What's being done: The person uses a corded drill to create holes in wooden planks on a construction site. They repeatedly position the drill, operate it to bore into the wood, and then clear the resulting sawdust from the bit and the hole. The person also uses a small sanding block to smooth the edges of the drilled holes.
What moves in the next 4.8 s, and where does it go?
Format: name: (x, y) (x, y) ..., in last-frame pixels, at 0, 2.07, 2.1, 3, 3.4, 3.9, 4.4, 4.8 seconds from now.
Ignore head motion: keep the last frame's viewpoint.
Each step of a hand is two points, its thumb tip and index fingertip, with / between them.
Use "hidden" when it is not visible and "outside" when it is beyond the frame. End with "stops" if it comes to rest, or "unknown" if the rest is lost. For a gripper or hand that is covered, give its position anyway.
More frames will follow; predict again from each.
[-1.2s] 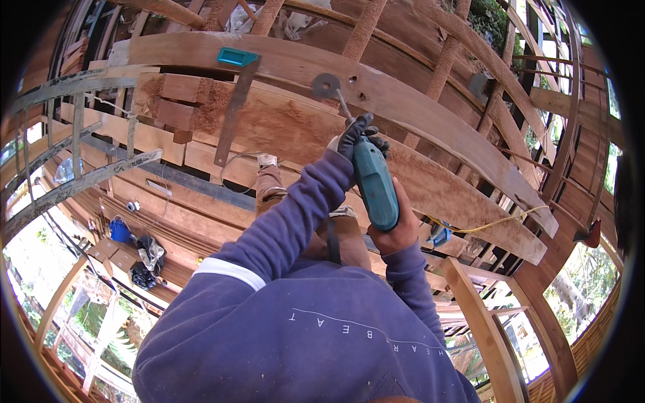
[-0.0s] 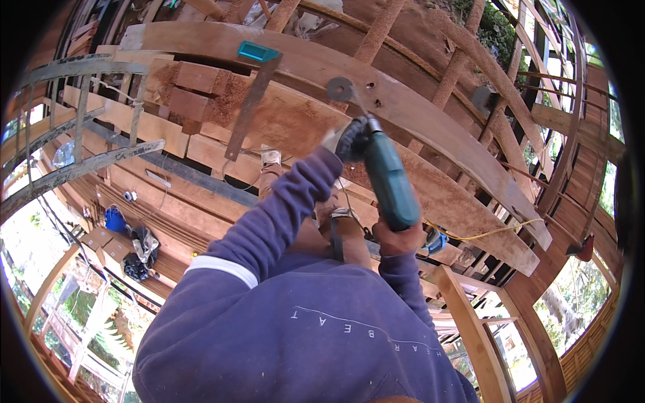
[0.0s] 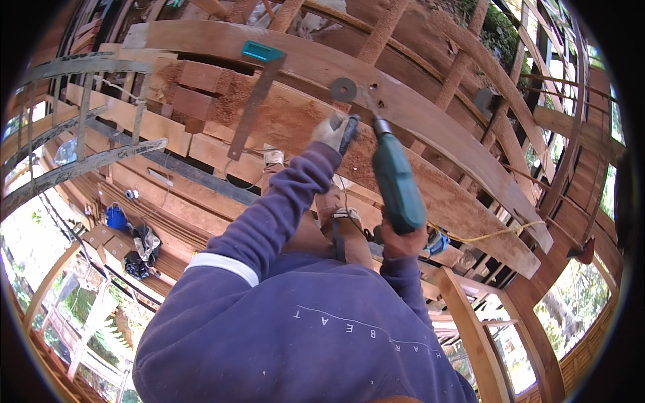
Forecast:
teal corded power drill: (397, 183) (301, 327) (300, 328) (321, 324) (325, 309) (325, 288) (328, 277) (327, 258)
small grey abrasive disc: (343, 90) (322, 240) (321, 241) (282, 303) (267, 294) (310, 254) (330, 238) (315, 266)
left hand: (356, 118)/(357, 116) (321, 229)/(319, 226) (320, 230)/(318, 227) (288, 274)/(288, 273) (272, 270)/(274, 271) (306, 235)/(305, 232) (337, 216)/(334, 211) (342, 242)/(342, 247)
right hand: (390, 218)/(414, 194) (291, 329)/(296, 327) (291, 330)/(295, 327) (312, 332)/(319, 325) (323, 318)/(323, 310) (317, 293)/(321, 288) (318, 281)/(326, 278) (317, 266)/(331, 267)

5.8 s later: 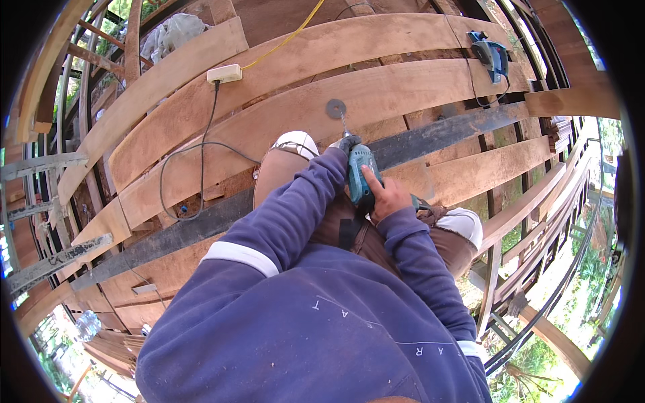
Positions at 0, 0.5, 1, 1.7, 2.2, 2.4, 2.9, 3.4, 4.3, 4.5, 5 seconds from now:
teal corded power drill: (362, 171) (360, 169) (359, 170) (357, 166) (357, 162) (357, 161) (356, 158) (357, 155) (354, 148) stops
left hand: (358, 136)/(362, 146) (354, 137)/(357, 144) (354, 136)/(356, 144) (348, 133)/(351, 141) (344, 129)/(349, 137) (345, 129)/(350, 137) (338, 126)/(344, 133) (336, 127)/(343, 135) (334, 118)/(343, 126) stops
right hand: (377, 200)/(365, 167) (374, 200)/(362, 164) (365, 203)/(361, 164) (374, 191)/(359, 158) (376, 184)/(358, 155) (375, 183)/(356, 155) (378, 181)/(356, 149) (380, 179)/(355, 146) (374, 173)/(356, 135) stops

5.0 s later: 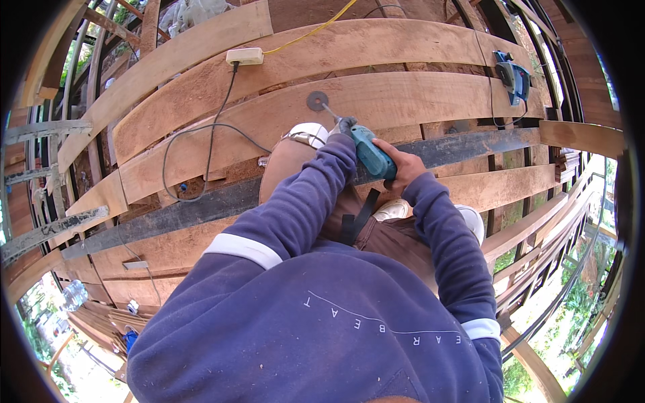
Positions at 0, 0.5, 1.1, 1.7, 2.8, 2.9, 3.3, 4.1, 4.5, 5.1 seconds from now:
teal corded power drill: (370, 152) (371, 152) (368, 150) (368, 148) (365, 192) (364, 201) (363, 226) (362, 237) (372, 238) (382, 239)
left hand: (352, 119)/(359, 125) (351, 119)/(358, 127) (349, 117)/(358, 124) (347, 116)/(357, 123) (364, 138)/(371, 136) (366, 154)/(374, 150) (375, 207)/(375, 191) (378, 224)/(381, 204) (391, 230)/(396, 203) (405, 255)/(406, 204)
right hand: (389, 180)/(375, 140) (390, 179)/(374, 140) (390, 177)/(372, 137) (390, 174)/(371, 134) (381, 204)/(374, 189) (379, 210)/(373, 203) (373, 223)/(371, 236) (371, 227)/(372, 248) (372, 227)/(390, 232) (375, 223)/(379, 209)

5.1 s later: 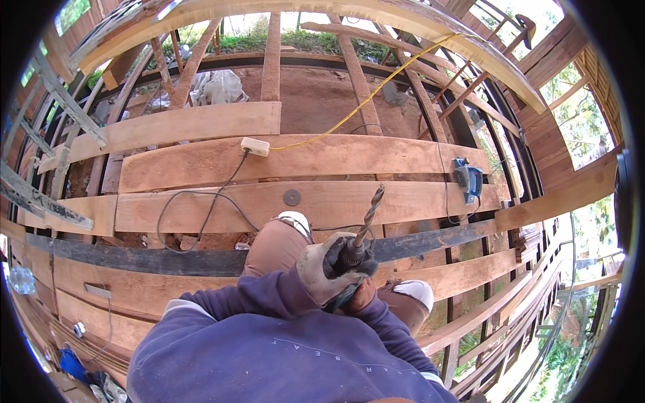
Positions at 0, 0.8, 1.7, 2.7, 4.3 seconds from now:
teal corded power drill: (347, 282) (345, 281) (341, 274) (365, 220) (338, 235)
left hand: (363, 274)/(363, 244) (363, 273)/(353, 240) (349, 267)/(349, 235) (346, 199)/(359, 208) (330, 207)/(333, 220)
right hand: (341, 283)/(345, 268) (347, 277)/(337, 267) (336, 280)/(350, 268) (365, 222)/(374, 214) (338, 255)/(345, 227)

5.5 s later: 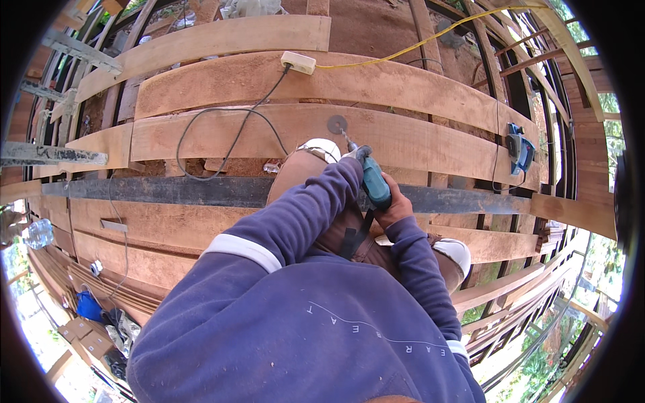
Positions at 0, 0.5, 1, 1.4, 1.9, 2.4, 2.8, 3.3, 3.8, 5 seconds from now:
teal corded power drill: (373, 180) (374, 180) (375, 179) (375, 179) (375, 179) (375, 178) (376, 178) (374, 176) (354, 184) (352, 176)
left hand: (366, 150)/(364, 159) (365, 148)/(363, 160) (365, 148)/(362, 160) (364, 147)/(361, 159) (364, 148)/(359, 159) (364, 146)/(359, 159) (364, 146)/(358, 159) (362, 141)/(367, 151) (341, 152)/(341, 162) (337, 143)/(340, 151)
right hand: (374, 205)/(383, 174) (373, 207)/(384, 172) (374, 205)/(384, 171) (375, 204)/(384, 170) (375, 202)/(384, 169) (377, 203)/(384, 169) (377, 200)/(384, 169) (389, 204)/(388, 165) (378, 203)/(363, 169) (367, 201)/(360, 160)

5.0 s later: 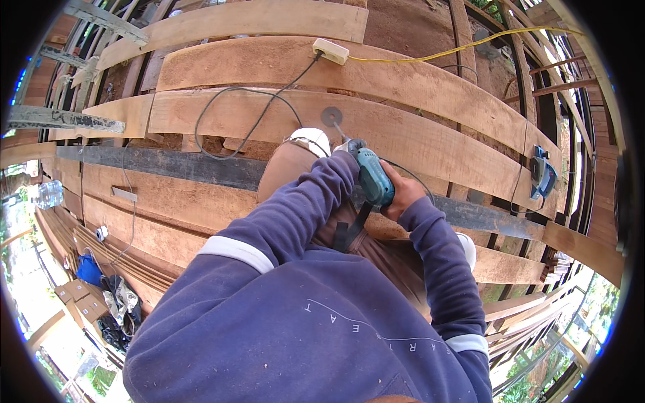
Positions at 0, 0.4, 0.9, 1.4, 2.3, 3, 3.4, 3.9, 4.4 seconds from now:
teal corded power drill: (372, 175) (374, 175) (374, 173) (374, 172) (373, 168) (379, 158) (382, 157) (381, 153) (379, 151)
left hand: (361, 139)/(364, 148) (362, 138)/(363, 147) (362, 137)/(362, 146) (361, 136)/(362, 143) (356, 133)/(360, 139) (356, 123)/(363, 134) (362, 123)/(366, 135) (359, 119)/(362, 130) (356, 118)/(361, 128)
right hand: (384, 204)/(383, 160) (384, 203)/(383, 159) (385, 202)/(383, 157) (386, 201)/(383, 156) (387, 198)/(381, 152) (382, 183)/(385, 157) (380, 182)/(383, 164) (379, 177)/(382, 161) (378, 176)/(381, 159)

